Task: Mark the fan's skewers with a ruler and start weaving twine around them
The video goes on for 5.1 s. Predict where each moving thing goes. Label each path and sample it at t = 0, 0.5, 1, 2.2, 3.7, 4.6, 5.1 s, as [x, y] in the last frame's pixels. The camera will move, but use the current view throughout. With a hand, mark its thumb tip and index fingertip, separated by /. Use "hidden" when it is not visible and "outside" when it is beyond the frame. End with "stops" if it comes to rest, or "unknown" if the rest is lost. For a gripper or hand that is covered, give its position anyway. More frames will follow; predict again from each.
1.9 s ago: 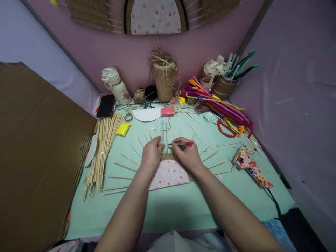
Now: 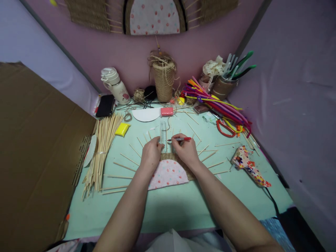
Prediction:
clear plastic ruler: [163, 137] [163, 137] [162, 136] [163, 137] [164, 137] [157, 134] [167, 134]
red pen: [180, 140] [180, 139] [179, 140] [180, 140] [180, 140] [186, 138] [191, 147]
left hand: [162, 144]/[161, 137] [162, 144]/[161, 137] [161, 143]/[160, 136] [162, 144]/[161, 137] [162, 144]/[162, 137] [155, 138]/[152, 130] [165, 139]/[165, 132]
right hand: [173, 139]/[171, 140] [173, 139]/[171, 140] [173, 139]/[171, 141] [174, 138]/[172, 140] [174, 139]/[171, 141] [180, 136]/[178, 137] [184, 144]/[182, 145]

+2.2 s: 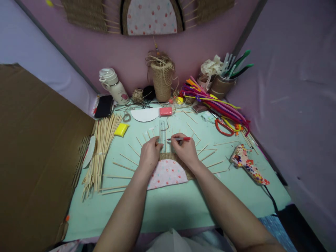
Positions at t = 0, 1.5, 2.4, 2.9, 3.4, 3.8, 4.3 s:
clear plastic ruler: [162, 137] [163, 136] [156, 134] [166, 134] stops
red pen: [179, 139] [178, 139] [185, 137] [190, 146] stops
left hand: [161, 144]/[160, 137] [161, 144]/[161, 137] [153, 138]/[151, 130] [164, 139]/[164, 132] [166, 141]/[165, 134] stops
right hand: [173, 138]/[171, 139] [172, 139]/[170, 140] [178, 136]/[176, 137] [183, 144]/[181, 144] stops

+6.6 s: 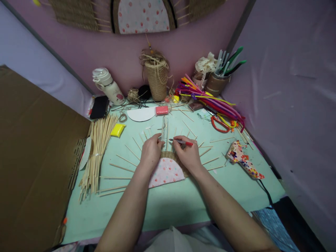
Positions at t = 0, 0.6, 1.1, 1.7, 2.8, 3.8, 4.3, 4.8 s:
clear plastic ruler: [164, 134] [165, 134] [165, 134] [165, 134] [165, 134] [165, 134] [165, 134] [173, 130]
red pen: [181, 142] [180, 142] [179, 142] [180, 142] [180, 142] [179, 142] [180, 142] [191, 144]
left hand: [162, 141]/[162, 134] [162, 141]/[162, 134] [163, 141]/[164, 135] [163, 141]/[165, 135] [163, 141]/[164, 134] [163, 141]/[164, 134] [163, 140]/[163, 134] [168, 138]/[169, 129]
right hand: [174, 140]/[172, 140] [174, 141]/[172, 139] [173, 141]/[171, 140] [174, 141]/[171, 140] [174, 141]/[171, 140] [174, 141]/[171, 140] [174, 140]/[172, 140] [183, 143]/[181, 141]

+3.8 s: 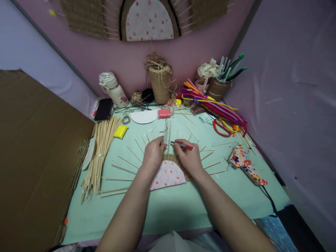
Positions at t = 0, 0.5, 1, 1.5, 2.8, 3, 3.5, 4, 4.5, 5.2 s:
clear plastic ruler: [167, 137] [167, 136] [175, 133] [174, 137] stops
red pen: [181, 145] [182, 145] [193, 148] [192, 153] [190, 153] [190, 153] [190, 153] [192, 144] [189, 144] [188, 145]
left hand: [165, 143]/[166, 137] [165, 143]/[165, 136] [171, 141]/[171, 132] [170, 143]/[171, 135] stops
right hand: [176, 143]/[173, 142] [176, 143]/[174, 142] [185, 146]/[183, 144] [184, 149]/[183, 149] [183, 150]/[181, 150] [183, 150]/[181, 149] [183, 150]/[181, 149] [185, 141]/[182, 141] [183, 143]/[180, 143] [183, 143]/[180, 143]

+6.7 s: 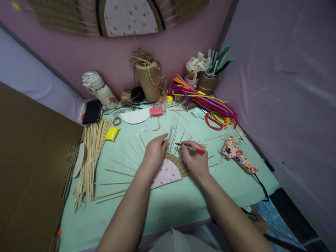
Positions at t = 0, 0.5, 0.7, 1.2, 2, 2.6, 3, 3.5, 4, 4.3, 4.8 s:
red pen: [190, 148] [189, 147] [189, 148] [187, 147] [187, 146] [187, 146] [186, 147] [186, 147] [186, 147] [188, 146] [201, 154]
right hand: [183, 145]/[181, 145] [182, 145]/[180, 146] [182, 145]/[180, 145] [181, 145]/[179, 144] [181, 144]/[178, 143] [181, 144]/[178, 143] [180, 144]/[178, 143] [180, 144]/[178, 143] [180, 144]/[178, 143] [182, 143]/[179, 142] [193, 151]/[190, 149]

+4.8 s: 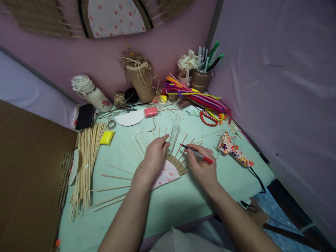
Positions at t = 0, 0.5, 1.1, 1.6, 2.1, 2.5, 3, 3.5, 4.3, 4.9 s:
red pen: [196, 153] [194, 154] [189, 149] stops
right hand: [188, 150]/[186, 147] [186, 150]/[184, 148] [182, 147]/[180, 146] stops

